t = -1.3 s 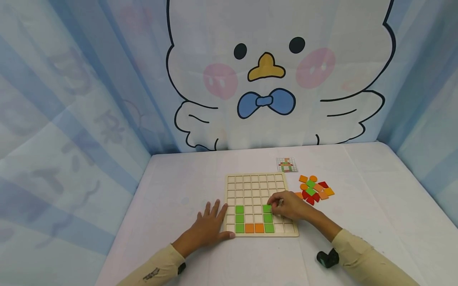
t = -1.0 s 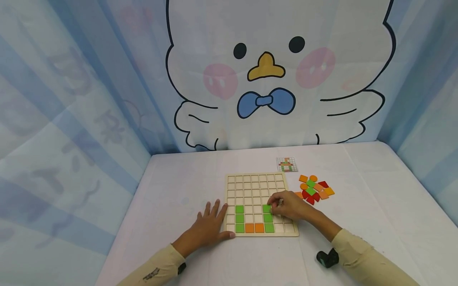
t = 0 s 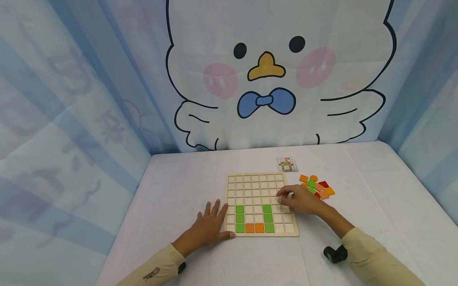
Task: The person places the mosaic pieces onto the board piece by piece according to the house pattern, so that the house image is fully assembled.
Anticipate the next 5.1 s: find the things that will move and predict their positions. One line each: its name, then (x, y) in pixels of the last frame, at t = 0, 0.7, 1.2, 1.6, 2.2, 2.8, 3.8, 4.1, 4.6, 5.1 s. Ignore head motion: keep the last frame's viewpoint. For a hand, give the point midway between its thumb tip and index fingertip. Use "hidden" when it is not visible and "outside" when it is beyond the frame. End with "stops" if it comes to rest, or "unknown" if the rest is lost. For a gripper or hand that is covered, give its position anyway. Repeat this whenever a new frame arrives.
red quarter-circle tile: (323, 184) (323, 184) (323, 184) (323, 184) (326, 182) (318, 181) (282, 191) (269, 192) (253, 195) (241, 196)
right hand: (279, 198) (314, 182) (323, 182) (324, 183) (324, 182) (315, 183) (283, 191) (271, 193) (256, 196) (243, 196)

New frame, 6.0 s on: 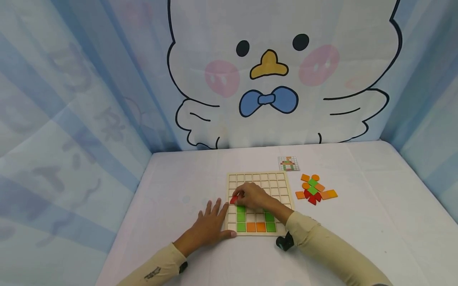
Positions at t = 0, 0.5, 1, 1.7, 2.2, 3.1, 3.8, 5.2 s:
right hand: (236, 199) (237, 199) (236, 199) (235, 199) (235, 199) (234, 199) (261, 186) (329, 189)

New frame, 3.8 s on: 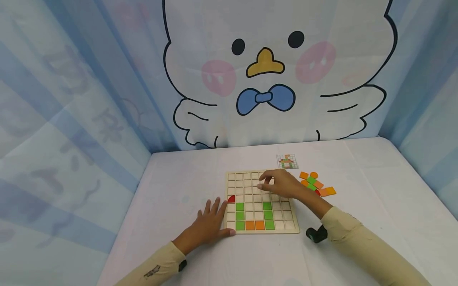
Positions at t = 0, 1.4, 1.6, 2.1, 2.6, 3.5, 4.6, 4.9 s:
yellow-orange square tile: (331, 191) (331, 191) (331, 191) (332, 192) (332, 193) (307, 191) (267, 197) (260, 195)
right hand: (259, 184) (327, 186) (328, 190) (330, 192) (331, 192) (307, 190) (268, 196) (261, 194)

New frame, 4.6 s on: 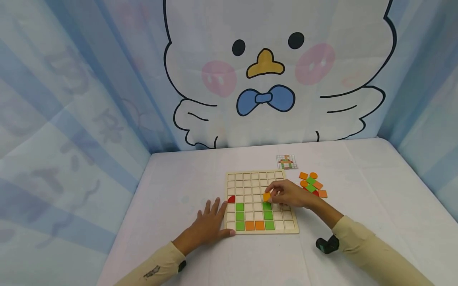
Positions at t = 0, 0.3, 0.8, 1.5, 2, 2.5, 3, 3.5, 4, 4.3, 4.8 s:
yellow-orange square tile: (267, 197) (259, 195) (249, 198) (240, 198) stops
right hand: (268, 196) (261, 195) (250, 196) (242, 198) (242, 198) (241, 198) (245, 193) (266, 184) (298, 182) (313, 186) (320, 192)

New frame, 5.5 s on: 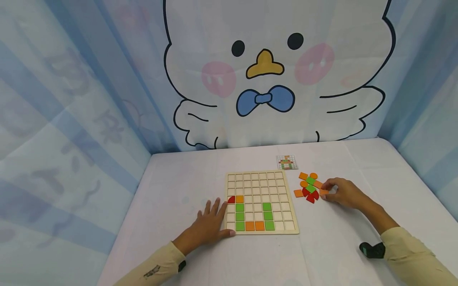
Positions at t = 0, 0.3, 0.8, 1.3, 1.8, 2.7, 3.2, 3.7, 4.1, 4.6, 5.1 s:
light orange square tile: (323, 192) (323, 192) (325, 192) (323, 193) (311, 193) (269, 193) (255, 196) (250, 198) stops
right hand: (320, 193) (320, 193) (321, 194) (320, 192) (309, 192) (270, 193) (255, 195) (250, 198) (249, 198) (258, 194) (288, 191)

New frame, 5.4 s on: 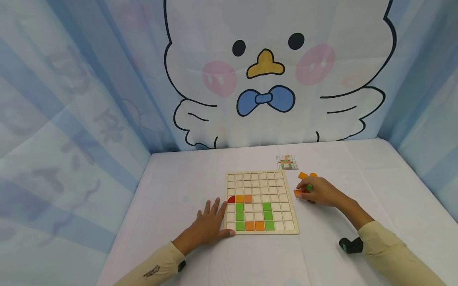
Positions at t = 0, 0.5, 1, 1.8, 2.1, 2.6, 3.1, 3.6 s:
orange square tile: (298, 193) (298, 193) (299, 193) (290, 193) (280, 195) (265, 199) (259, 198) (256, 198)
right hand: (298, 192) (297, 193) (298, 193) (288, 195) (279, 196) (267, 198) (260, 197) (258, 198)

